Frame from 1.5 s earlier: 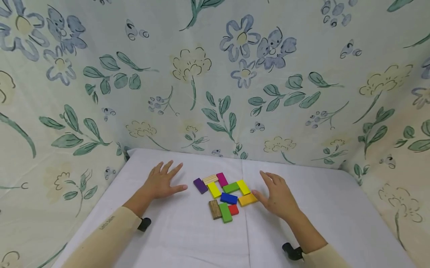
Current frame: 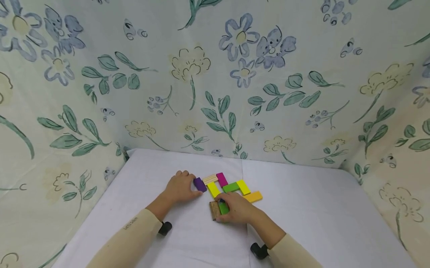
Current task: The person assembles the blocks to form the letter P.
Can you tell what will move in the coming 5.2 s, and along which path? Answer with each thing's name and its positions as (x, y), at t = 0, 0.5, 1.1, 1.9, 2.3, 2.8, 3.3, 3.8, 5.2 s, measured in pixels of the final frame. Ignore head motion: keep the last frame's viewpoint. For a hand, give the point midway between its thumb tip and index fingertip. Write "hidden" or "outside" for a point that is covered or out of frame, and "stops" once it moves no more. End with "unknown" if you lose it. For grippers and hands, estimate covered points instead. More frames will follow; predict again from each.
purple block: (200, 185) (197, 181) (202, 177) (208, 170) stops
brown wooden block: (215, 210) (215, 211) (214, 211) (215, 211) (214, 210) (214, 211) (207, 195) (204, 180) (204, 181)
left hand: (201, 186) (198, 183) (205, 179) (209, 169) stops
right hand: (218, 211) (218, 212) (218, 212) (217, 213) (217, 212) (218, 212) (211, 197) (208, 182) (209, 179)

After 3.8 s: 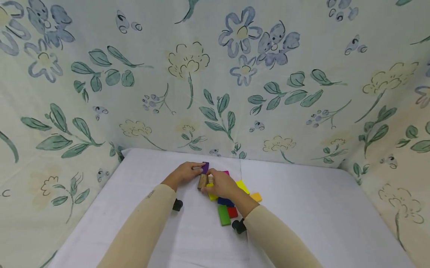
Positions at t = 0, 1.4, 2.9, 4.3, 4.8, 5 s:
yellow block: (212, 197) (212, 197) (212, 194) (200, 196) stops
right hand: (207, 184) (207, 180) (214, 196) (204, 196) stops

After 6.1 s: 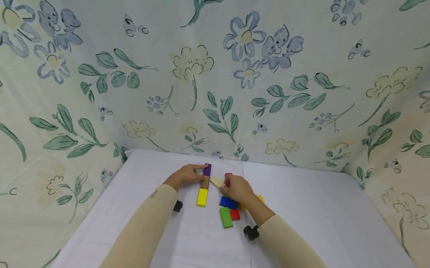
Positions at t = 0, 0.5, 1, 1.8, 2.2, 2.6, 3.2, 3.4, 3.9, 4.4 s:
pale striped wooden block: (217, 182) (216, 184) (216, 186) (212, 189) (207, 197) (201, 212) (199, 217) stops
right hand: (225, 189) (220, 187) (220, 190) (216, 193) (211, 200) (206, 215) (200, 220) stops

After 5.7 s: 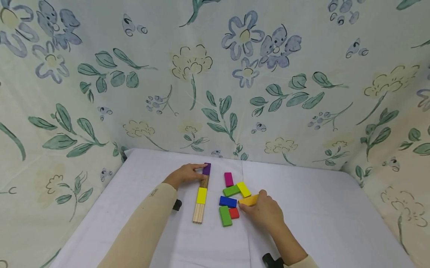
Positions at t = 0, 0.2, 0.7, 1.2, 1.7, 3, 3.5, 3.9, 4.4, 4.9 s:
long orange block: (249, 200) (251, 200) (251, 200) (252, 202) (248, 197) (213, 206) (200, 221) (193, 242) stops
right hand: (254, 203) (257, 207) (257, 204) (257, 206) (254, 200) (218, 208) (205, 225) (196, 246) (193, 248) (193, 247)

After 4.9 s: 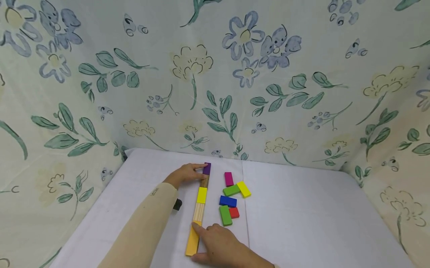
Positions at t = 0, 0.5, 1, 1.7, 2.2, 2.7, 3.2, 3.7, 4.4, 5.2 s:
green block: (226, 215) (226, 215) (226, 215) (225, 215) (222, 218) (220, 219) (219, 202) (218, 175) (219, 167) (218, 167)
right hand: (193, 245) (193, 244) (214, 215) (228, 218) (226, 224) (229, 221) (228, 205) (226, 177) (227, 169) (226, 169)

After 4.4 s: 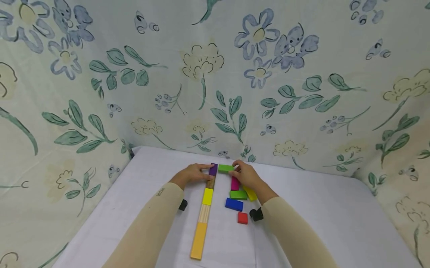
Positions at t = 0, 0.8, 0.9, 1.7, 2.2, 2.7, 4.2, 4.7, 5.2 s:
magenta block: (235, 184) (235, 184) (235, 184) (235, 184) (235, 184) (234, 183) (235, 181) (238, 178) (241, 172)
right hand: (234, 170) (232, 171) (233, 171) (234, 170) (238, 181) (239, 191) (243, 186) (247, 180) (250, 173)

